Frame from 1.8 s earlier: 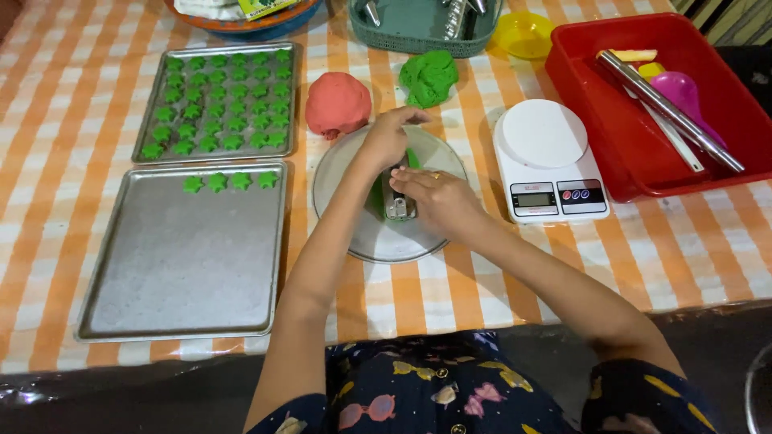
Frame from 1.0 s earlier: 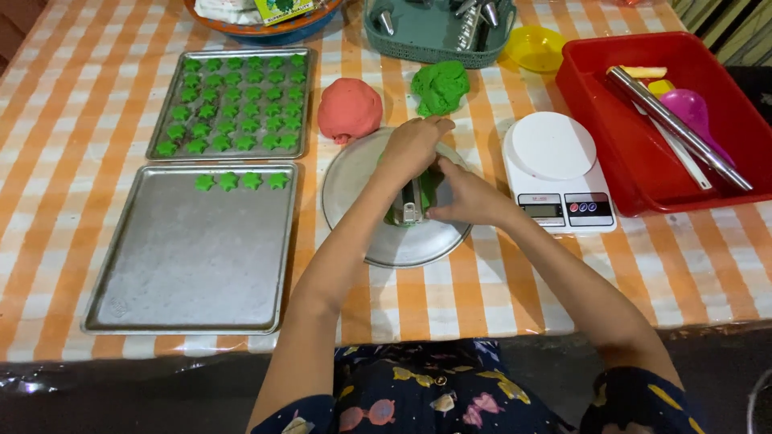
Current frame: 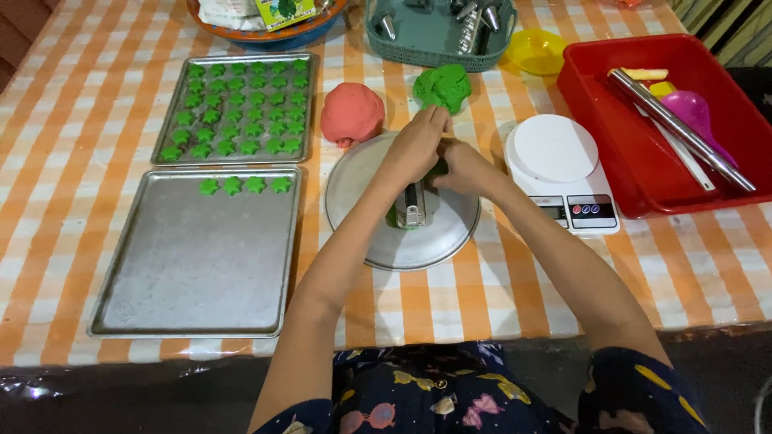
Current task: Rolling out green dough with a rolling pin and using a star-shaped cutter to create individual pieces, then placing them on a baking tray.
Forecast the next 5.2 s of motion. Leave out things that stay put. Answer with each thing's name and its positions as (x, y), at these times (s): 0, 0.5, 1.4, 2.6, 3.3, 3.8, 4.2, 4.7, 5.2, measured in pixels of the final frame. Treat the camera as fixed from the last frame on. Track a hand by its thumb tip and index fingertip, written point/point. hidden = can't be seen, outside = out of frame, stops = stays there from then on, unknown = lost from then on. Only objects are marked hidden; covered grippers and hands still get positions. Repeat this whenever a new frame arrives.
thin strip of green dough: (439, 169) (421, 18) hidden hidden hidden hidden hidden hidden hidden
flat piece of green dough: (392, 218) (392, 218) (392, 218) (389, 187) (387, 179) (384, 187) (390, 192) (392, 249) (467, 62)
left hand: (423, 148)/(444, 134) (421, 148)/(440, 145) (438, 140)/(447, 136) (380, 154)/(399, 150) (366, 172)/(369, 170) (390, 207)/(384, 178) (383, 191)/(384, 174) (372, 253)/(376, 252) (436, 49)/(460, 60)
right hand: (422, 171)/(448, 176) (440, 32)/(449, 5) (423, 186)/(405, 185) (417, 182)/(403, 184) (422, 178)/(404, 184) (421, 178)/(405, 186) (422, 177)/(406, 186) (424, 178)/(408, 186) (432, 180)/(408, 186)

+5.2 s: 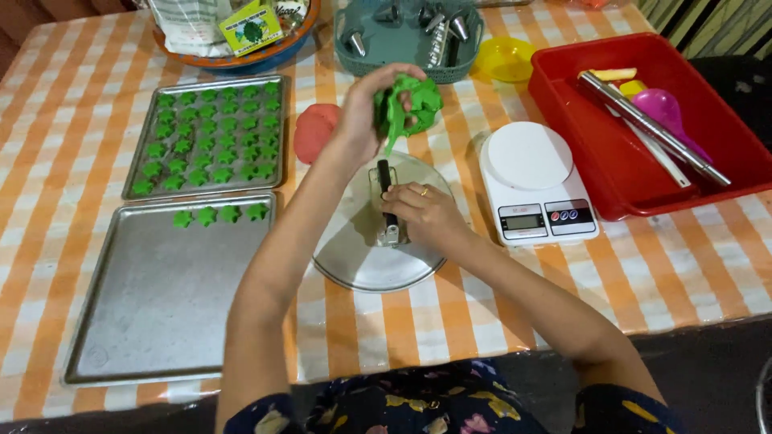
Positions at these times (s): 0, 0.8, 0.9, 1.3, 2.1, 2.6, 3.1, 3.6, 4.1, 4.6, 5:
left hand: (396, 71)/(421, 80) (460, 122)/(464, 120) (444, 134)/(449, 131) (425, 145)/(433, 146) (420, 148)/(429, 144) stops
right hand: (406, 199)/(383, 207) (408, 198)/(384, 207) (416, 201)/(386, 205) (411, 241)/(410, 219) (401, 249)/(414, 236) (411, 241)/(415, 234) (407, 205)/(412, 201) (414, 200)/(417, 198) (405, 206)/(409, 204) (410, 218)/(420, 222) (410, 242)/(407, 221)

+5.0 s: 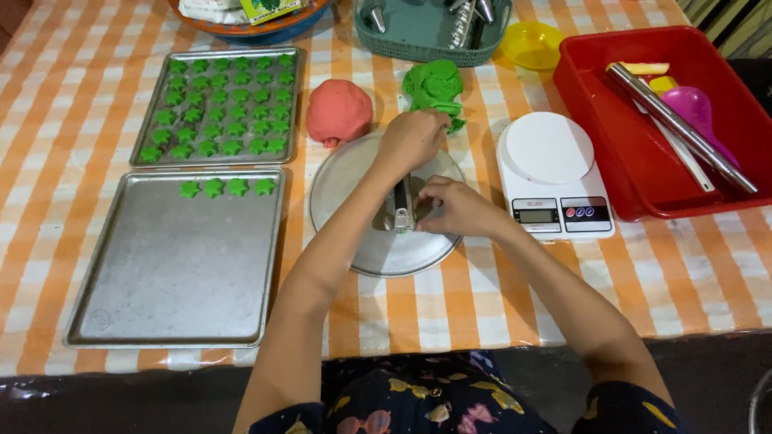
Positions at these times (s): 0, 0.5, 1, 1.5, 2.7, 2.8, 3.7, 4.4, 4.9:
small scrap of green dough: (430, 204) (429, 198) (431, 210) hidden hidden (442, 208) (438, 202) (448, 194) (439, 201)
right hand: (420, 229)/(418, 208) (445, 205)/(435, 192) (416, 231)/(422, 209) (409, 238)/(417, 214) (421, 241)/(425, 233) (428, 224)/(430, 220) (418, 216)/(421, 205) (432, 205)/(430, 198) (417, 215)/(424, 206)

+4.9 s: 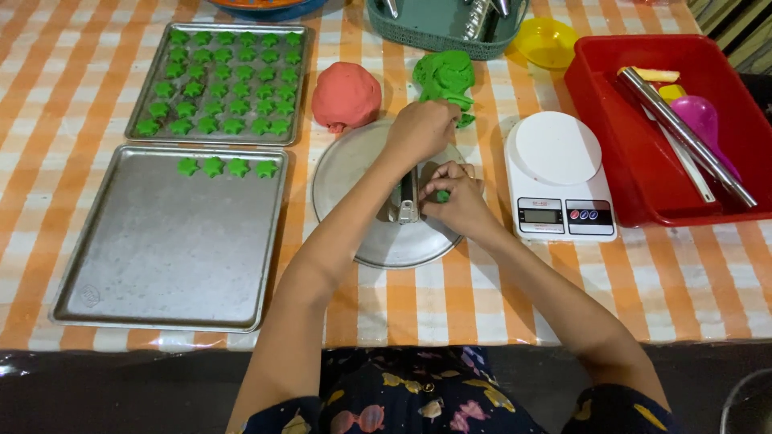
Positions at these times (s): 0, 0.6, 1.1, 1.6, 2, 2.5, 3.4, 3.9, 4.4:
left hand: (447, 125)/(458, 117) (448, 124)/(458, 118) (449, 125)/(459, 115) (449, 126)/(458, 119) (448, 126)/(458, 118) (447, 125)/(457, 119) (450, 120)/(458, 121) (389, 124)/(394, 111) (382, 175)/(389, 143)
right hand: (419, 208)/(427, 199) (427, 207)/(430, 196) (445, 183)/(444, 183) (428, 194)/(425, 185) (423, 193)/(424, 185) (420, 191)/(423, 183) (428, 178)/(415, 168) (416, 186)/(387, 183) (415, 184)/(387, 183)

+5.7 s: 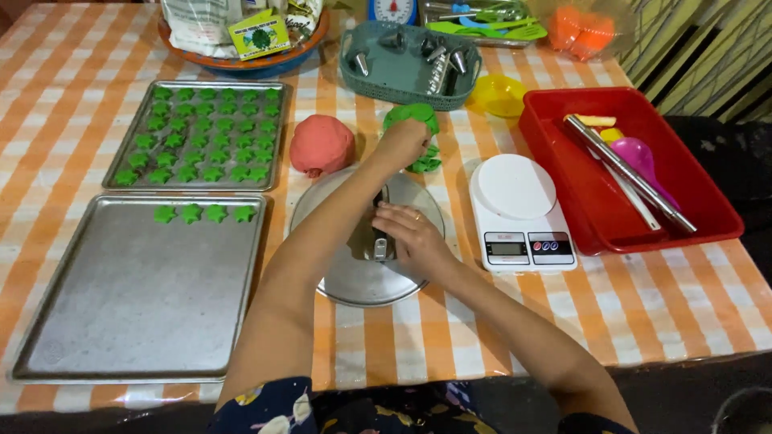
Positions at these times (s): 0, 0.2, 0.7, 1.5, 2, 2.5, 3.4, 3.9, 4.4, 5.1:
left hand: (423, 149)/(419, 154) (407, 160)/(423, 155) (346, 225)/(352, 200) (357, 236)/(359, 229) (352, 229)/(356, 222) (354, 228)/(355, 217) (388, 142)/(396, 134) (356, 206)/(362, 186) (366, 269)/(362, 254) (358, 247)/(359, 245)

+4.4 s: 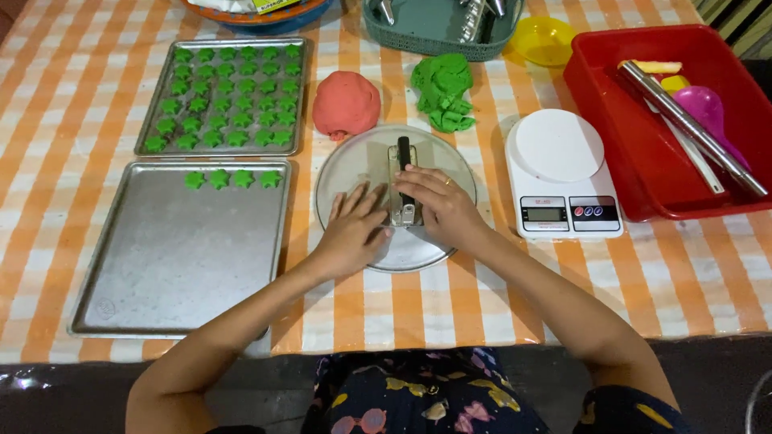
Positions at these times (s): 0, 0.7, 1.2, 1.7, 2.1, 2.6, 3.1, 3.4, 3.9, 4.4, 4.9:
left hand: (392, 233)/(388, 218) (385, 211)/(385, 208) (389, 207)/(381, 210) (385, 207)/(382, 210) (386, 210)/(383, 209) (372, 194)/(372, 193) (383, 202)/(383, 197) (383, 210)/(384, 205) stops

